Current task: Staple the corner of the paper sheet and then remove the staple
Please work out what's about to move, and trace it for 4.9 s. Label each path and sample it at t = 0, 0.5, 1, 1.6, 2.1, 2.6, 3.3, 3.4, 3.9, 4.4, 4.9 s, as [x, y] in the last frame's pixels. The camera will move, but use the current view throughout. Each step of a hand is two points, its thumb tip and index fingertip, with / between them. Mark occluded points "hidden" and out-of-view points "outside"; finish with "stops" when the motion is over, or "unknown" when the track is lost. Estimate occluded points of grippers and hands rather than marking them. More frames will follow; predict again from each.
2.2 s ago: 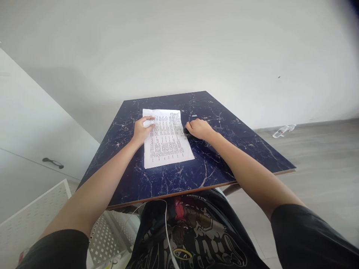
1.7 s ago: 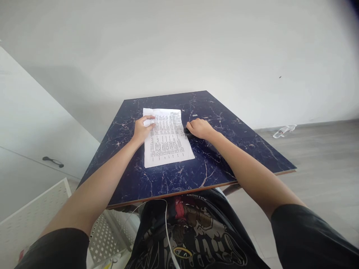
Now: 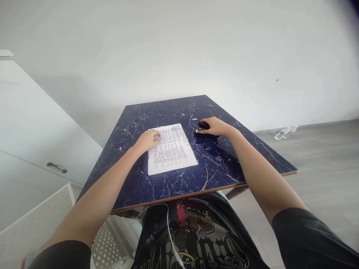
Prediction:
printed white paper sheet: [170, 148] [176, 153] [184, 150] [207, 146] [204, 147] [161, 150] [141, 157] [149, 156] [173, 148] stops
black and orange stapler: [205, 129] [177, 143] [187, 141] [209, 141] [209, 141] [162, 143] [142, 150] [151, 150] [175, 141] stops
left hand: [160, 139]/[161, 137] [162, 137]/[164, 138] [162, 136]/[165, 136] [159, 135]/[163, 135] [149, 131]/[154, 132] [123, 129]/[122, 124] [116, 129]/[112, 126] [117, 129]/[115, 125] [151, 129]/[151, 125] [150, 123]/[156, 127] [149, 122]/[156, 127]
right hand: [199, 132]/[201, 129] [174, 149]/[175, 144] [187, 147]/[186, 143] [211, 131]/[206, 129] [192, 132]/[188, 122] [154, 134]/[158, 124] [140, 143]/[133, 139] [148, 143]/[140, 139] [169, 132]/[163, 131] [189, 144]/[185, 143] [179, 147]/[177, 143]

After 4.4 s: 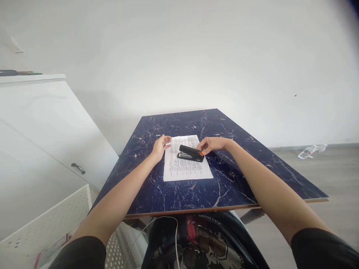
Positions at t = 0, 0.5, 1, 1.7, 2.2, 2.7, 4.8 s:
black and orange stapler: [191, 153] [189, 153] [187, 139] [186, 136] [184, 148] [189, 154] [190, 153]
left hand: [165, 134]/[170, 138] [164, 133]/[170, 137] [167, 134]/[173, 137] [170, 137]/[172, 137] [164, 132]/[166, 136] [182, 143]/[178, 151] [160, 140]/[163, 141]
right hand: [202, 156]/[197, 155] [192, 158]/[190, 154] [191, 141]/[184, 138] [191, 138]/[186, 135] [185, 153]/[187, 150] [191, 162]/[192, 156] unknown

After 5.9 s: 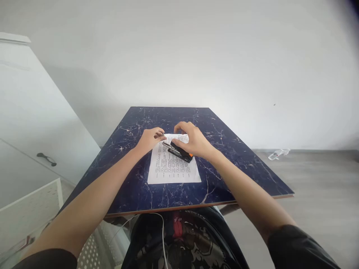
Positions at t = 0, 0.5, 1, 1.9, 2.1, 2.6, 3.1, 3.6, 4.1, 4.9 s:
printed white paper sheet: [173, 160] [179, 164] [179, 163] [179, 163] [179, 163] [179, 163] [180, 166] [174, 162] [169, 160] [169, 167]
black and orange stapler: [181, 152] [179, 148] [179, 148] [180, 148] [180, 148] [180, 149] [180, 147] [197, 139] [195, 144] [189, 144]
left hand: [166, 138]/[166, 133] [168, 148]/[170, 146] [169, 151]/[170, 150] [168, 152]/[171, 148] [166, 151]/[171, 149] [167, 152]/[172, 148] [171, 146]/[170, 140] [162, 142]/[163, 138] [161, 138]/[163, 134] [164, 138]/[167, 136]
right hand: [174, 143]/[174, 137] [179, 152]/[181, 149] [180, 152]/[180, 149] [180, 153]/[181, 149] [180, 153]/[182, 150] [181, 155]/[180, 151] [182, 153]/[182, 148] [199, 142]/[195, 135] [194, 147]/[189, 142] [188, 148]/[188, 146]

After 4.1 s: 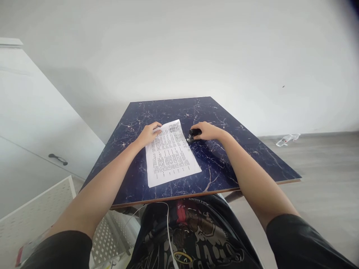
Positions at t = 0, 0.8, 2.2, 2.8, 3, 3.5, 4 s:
printed white paper sheet: [170, 152] [171, 159] stops
black and orange stapler: [195, 135] [190, 135] [186, 136] [184, 135] stops
right hand: [194, 138]/[189, 133] [188, 139]/[189, 137] [185, 140]/[184, 138] [180, 127]/[183, 134] [181, 122]/[184, 132] [181, 126]/[184, 135] [181, 127]/[184, 135]

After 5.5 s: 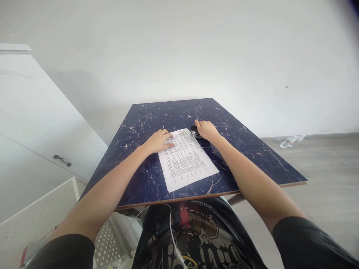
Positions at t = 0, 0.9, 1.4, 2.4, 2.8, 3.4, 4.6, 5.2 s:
printed white paper sheet: [185, 158] [177, 159] [200, 157] [219, 159] [176, 158] [153, 164] [182, 155] [183, 157]
black and orange stapler: hidden [176, 147] [198, 148] [221, 149] [178, 149] [156, 153] [184, 146] [184, 146]
left hand: [174, 144]/[173, 139] [164, 137]/[171, 136] [161, 133]/[167, 133] [148, 129]/[153, 127] [141, 128]/[145, 124] [135, 126]/[139, 124] [169, 142]/[173, 139] [169, 142]/[170, 141]

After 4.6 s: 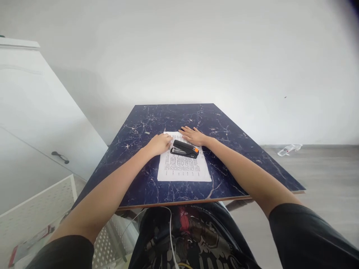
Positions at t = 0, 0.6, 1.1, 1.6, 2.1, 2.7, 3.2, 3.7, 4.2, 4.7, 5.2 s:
black and orange stapler: [185, 149] [185, 149] [185, 149] [184, 148] [182, 144] [179, 135] [178, 136] [179, 135] [181, 148] stops
small strip of staples: hidden hidden hidden hidden hidden hidden hidden [171, 132] [167, 126] [177, 134] [209, 125]
left hand: [170, 143]/[174, 141] [170, 144]/[171, 143] [167, 138]/[172, 138] [163, 125]/[171, 133] [164, 125]/[170, 132] [170, 131]/[173, 132] [170, 133]/[172, 133] [172, 135]/[172, 134] [167, 124]/[166, 125] [179, 135]/[177, 132] [150, 135]/[153, 133]
right hand: [182, 137]/[178, 131] [179, 139]/[177, 131] [188, 137]/[182, 135] [196, 152]/[189, 151] [181, 147]/[180, 143] [184, 135]/[177, 134] [183, 136]/[175, 136] [186, 136]/[177, 135] [181, 152]/[178, 147] [178, 136]/[178, 135] [210, 127]/[209, 127]

